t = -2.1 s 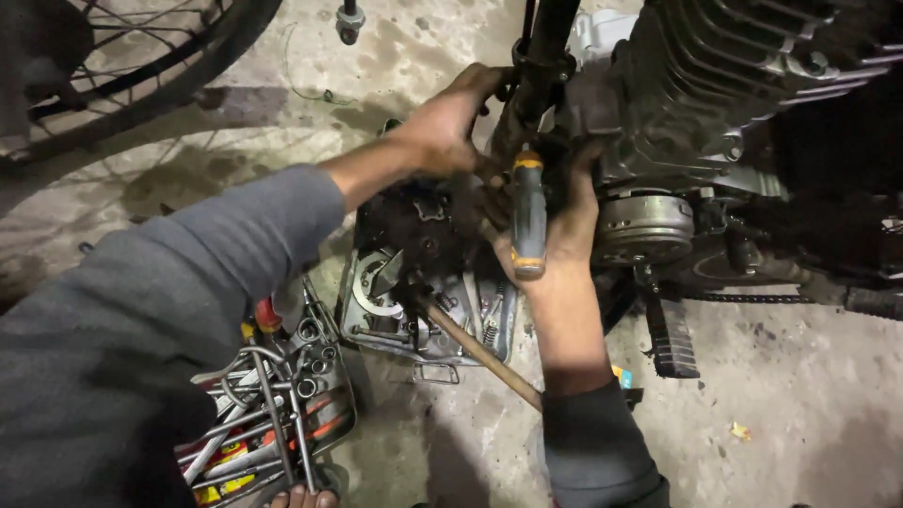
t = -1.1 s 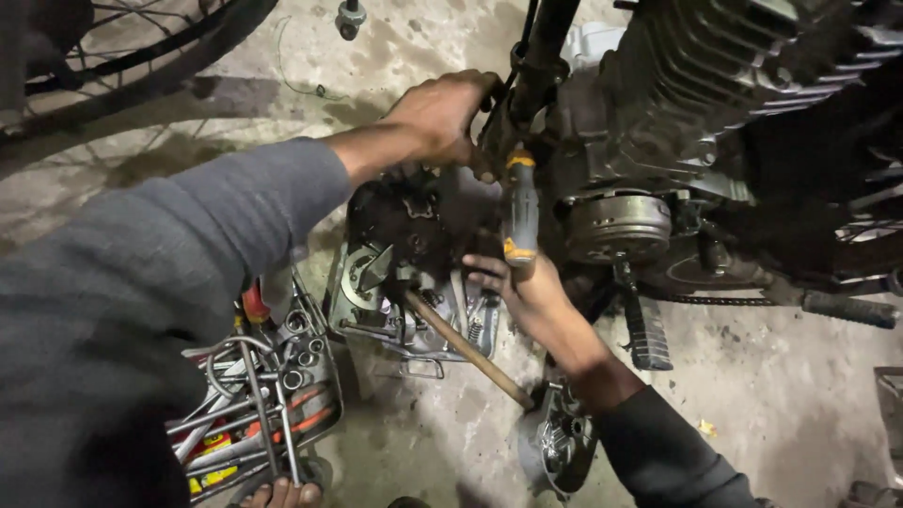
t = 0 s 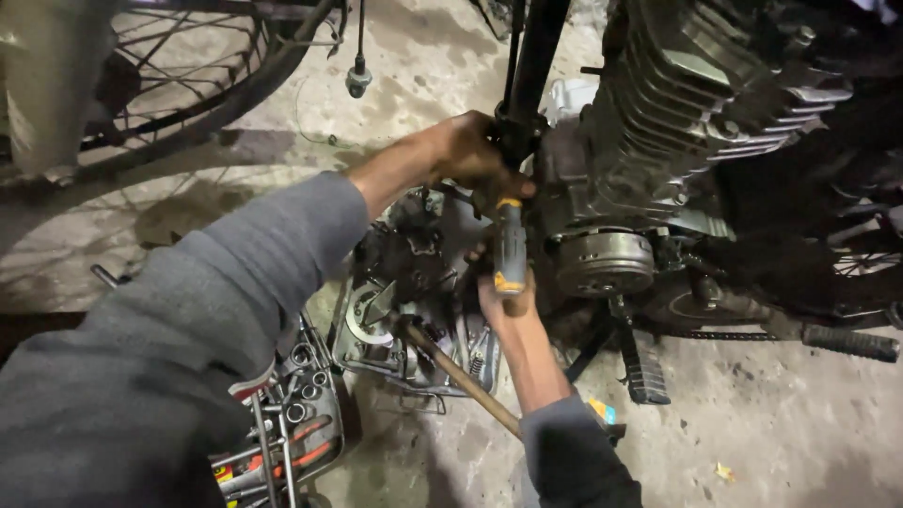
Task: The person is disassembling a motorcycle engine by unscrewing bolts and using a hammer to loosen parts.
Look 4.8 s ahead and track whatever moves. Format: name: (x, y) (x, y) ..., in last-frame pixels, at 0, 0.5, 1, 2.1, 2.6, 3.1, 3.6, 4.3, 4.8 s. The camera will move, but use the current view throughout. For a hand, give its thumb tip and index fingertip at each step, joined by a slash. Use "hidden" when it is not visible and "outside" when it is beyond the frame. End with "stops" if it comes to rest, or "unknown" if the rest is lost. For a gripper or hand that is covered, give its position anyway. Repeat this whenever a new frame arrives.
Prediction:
screwdriver with grey and orange handle: (511, 237) (517, 232) (456, 374) (396, 335) stops
left hand: (544, 187)/(527, 158) (535, 185)/(538, 150) (490, 172)/(511, 121) (470, 198)/(501, 138) (496, 219)/(501, 139) (477, 197)/(489, 148) (500, 204)/(510, 150) (442, 155)/(462, 151) (458, 108)/(467, 118)
right hand: (515, 242)/(492, 233) (516, 210)/(499, 231) (452, 391)/(458, 381) (514, 230)/(505, 229) (516, 224)/(506, 221) (503, 249)/(504, 237) (511, 247)/(506, 237) (514, 231)/(514, 228) (521, 226)/(514, 224)

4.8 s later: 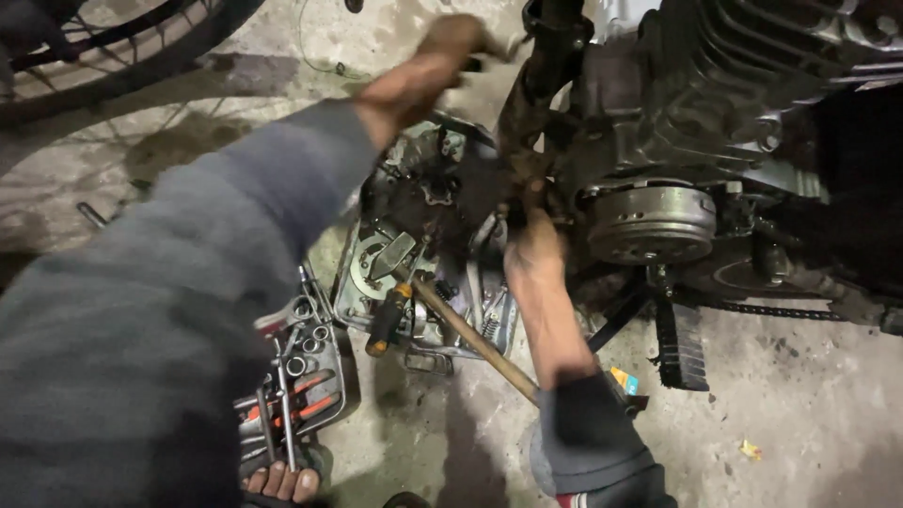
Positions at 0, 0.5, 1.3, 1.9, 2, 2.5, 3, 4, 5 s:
left hand: (472, 31)/(484, 45) (487, 38)/(485, 72) (477, 88)/(478, 96) (466, 156)/(479, 103) (478, 159)/(493, 102) (476, 148)/(496, 78) (481, 145)/(498, 81) (481, 161)/(513, 103) (443, 127)/(501, 58)
right hand: (538, 182)/(531, 179) (511, 207)/(505, 212) (512, 162)/(506, 181) (517, 184)/(502, 195) (518, 188)/(505, 192) (510, 196)/(515, 188) (517, 197)/(522, 189) (531, 187)/(520, 182) (517, 198)/(515, 190)

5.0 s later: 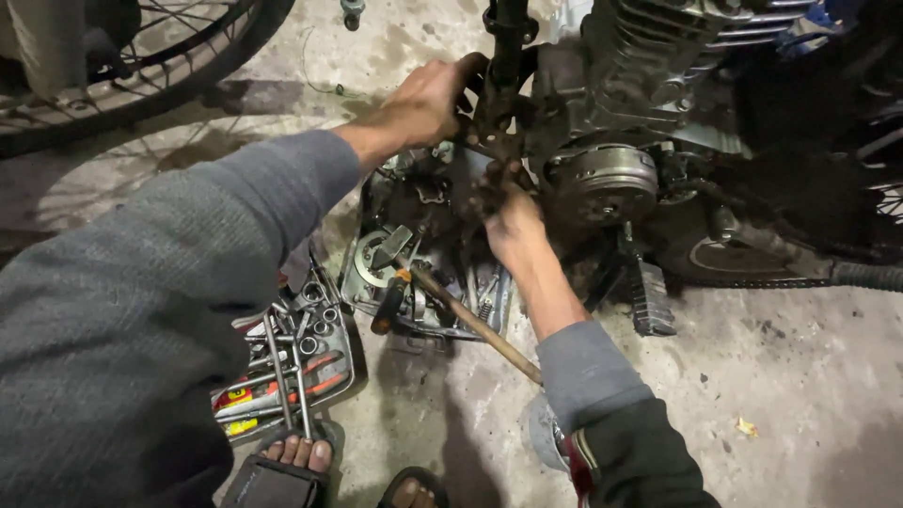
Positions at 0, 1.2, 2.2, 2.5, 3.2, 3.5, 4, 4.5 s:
left hand: (435, 110)/(479, 54) (478, 80)/(523, 72) (464, 75)/(522, 82) (480, 96)/(532, 73) (474, 83)/(530, 78) (486, 87)/(526, 79) (480, 88)/(526, 79) (476, 83)/(527, 73)
right hand: (500, 173)/(498, 166) (506, 182)/(499, 175) (516, 151)/(486, 165) (538, 117)/(495, 120) (527, 72)/(496, 89) (536, 91)/(482, 93) (519, 75)/(494, 83) (426, 302)/(437, 291)

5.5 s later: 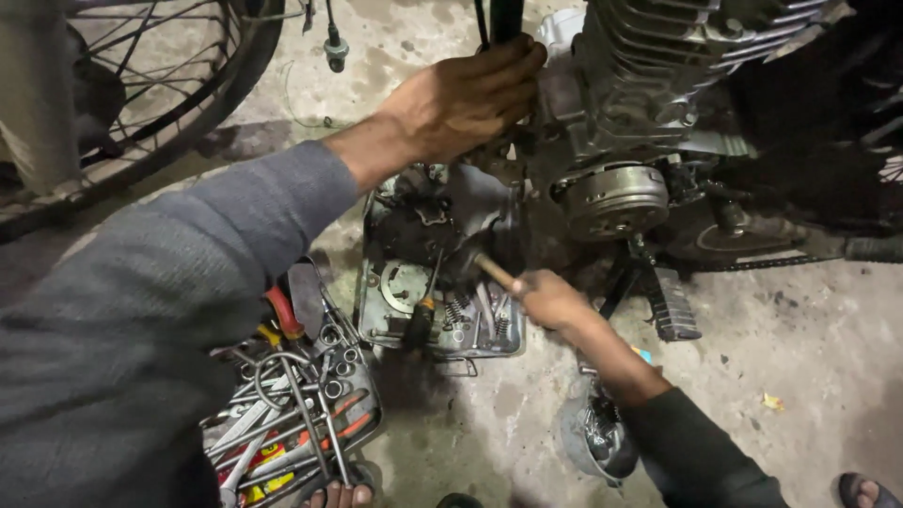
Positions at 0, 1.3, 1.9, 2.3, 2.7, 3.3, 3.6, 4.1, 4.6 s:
hammer with wooden handle: (514, 285) (469, 315) (458, 340) (461, 336) (472, 321) (430, 325) (430, 274) (508, 298) (454, 281)
left hand: (475, 118)/(533, 97) (499, 110)/(532, 92) (497, 120)/(535, 94) (473, 123)/(517, 102) (485, 140)/(516, 94) (507, 111)/(506, 81) (513, 103)/(487, 95) (513, 113)/(511, 95) (520, 113)/(510, 93)
right hand: (515, 292)/(507, 292) (471, 264)/(462, 276) (463, 274)/(464, 293) (464, 269)/(463, 285) (485, 254)/(480, 269) (409, 305)/(424, 270) (423, 257)/(409, 250) (494, 256)/(490, 238) (452, 266)/(449, 261)

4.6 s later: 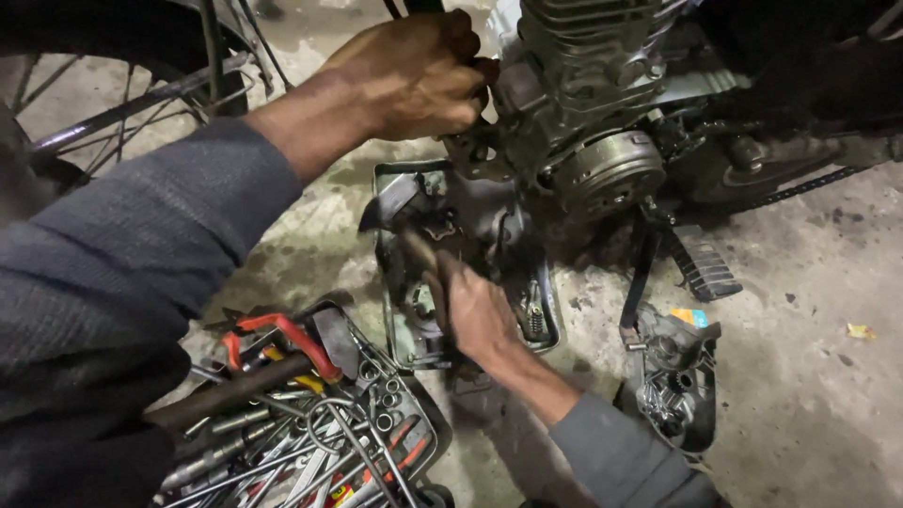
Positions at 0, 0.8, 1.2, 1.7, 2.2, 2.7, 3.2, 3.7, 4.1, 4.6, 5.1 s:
hammer with wooden handle: (440, 289) (444, 324) (476, 336) (463, 332) (469, 318) (450, 332) (451, 294) (468, 262) (450, 307) (465, 271) (441, 286)
left hand: (460, 107)/(447, 89) (459, 103)/(471, 93) (449, 111)/(470, 75) (453, 103)/(457, 78) (445, 103)/(446, 83) (439, 117)/(461, 79) (429, 112)/(454, 87) (433, 134)/(456, 102) (445, 110)/(469, 77) (450, 115)/(480, 71) (436, 116)/(430, 103)
right hand: (442, 273)/(442, 267) (444, 290)/(444, 299) (488, 267)/(474, 274) (479, 249)/(481, 264) (490, 263)/(496, 273) (480, 267)/(471, 279) (453, 301)/(456, 272) (469, 269)/(472, 262) (449, 315)/(454, 292) (460, 274)/(464, 265) (442, 290)/(452, 288)

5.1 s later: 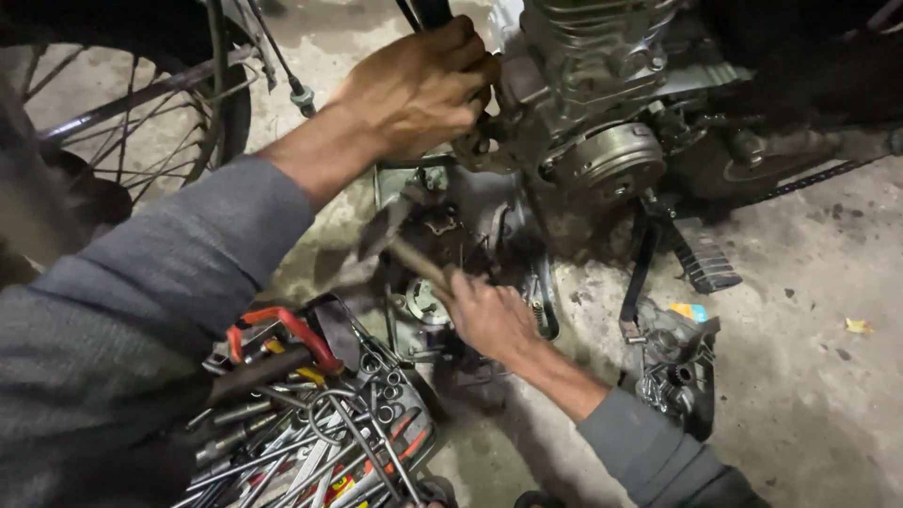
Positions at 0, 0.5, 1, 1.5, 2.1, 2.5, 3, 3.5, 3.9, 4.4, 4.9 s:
screwdriver with grey and orange handle: (460, 315) (460, 315) (460, 315) (460, 315) (461, 309) (506, 279) (552, 282) (479, 274) (533, 265) (543, 262) (540, 247)
hammer with wooden handle: (449, 286) (473, 293) (483, 269) (480, 267) (466, 333) stops
left hand: (442, 119)/(436, 106) (438, 124)/(431, 113) (438, 116)/(439, 106) (459, 105)/(449, 100) (454, 105)/(449, 106) (450, 103)/(453, 103) (460, 110)/(454, 98) (449, 113)/(442, 100) (437, 119)/(432, 120) (449, 122)/(448, 113) (438, 128)/(428, 123)
right hand: (447, 291)/(456, 290) (460, 290)/(470, 274) (471, 267)/(473, 268) (471, 269)/(482, 256) (485, 320)/(478, 302) (509, 290)/(507, 263) (557, 291)/(548, 265) (489, 268)/(471, 262) (530, 251)/(512, 253) (531, 296)/(546, 258) (533, 274)/(546, 244)

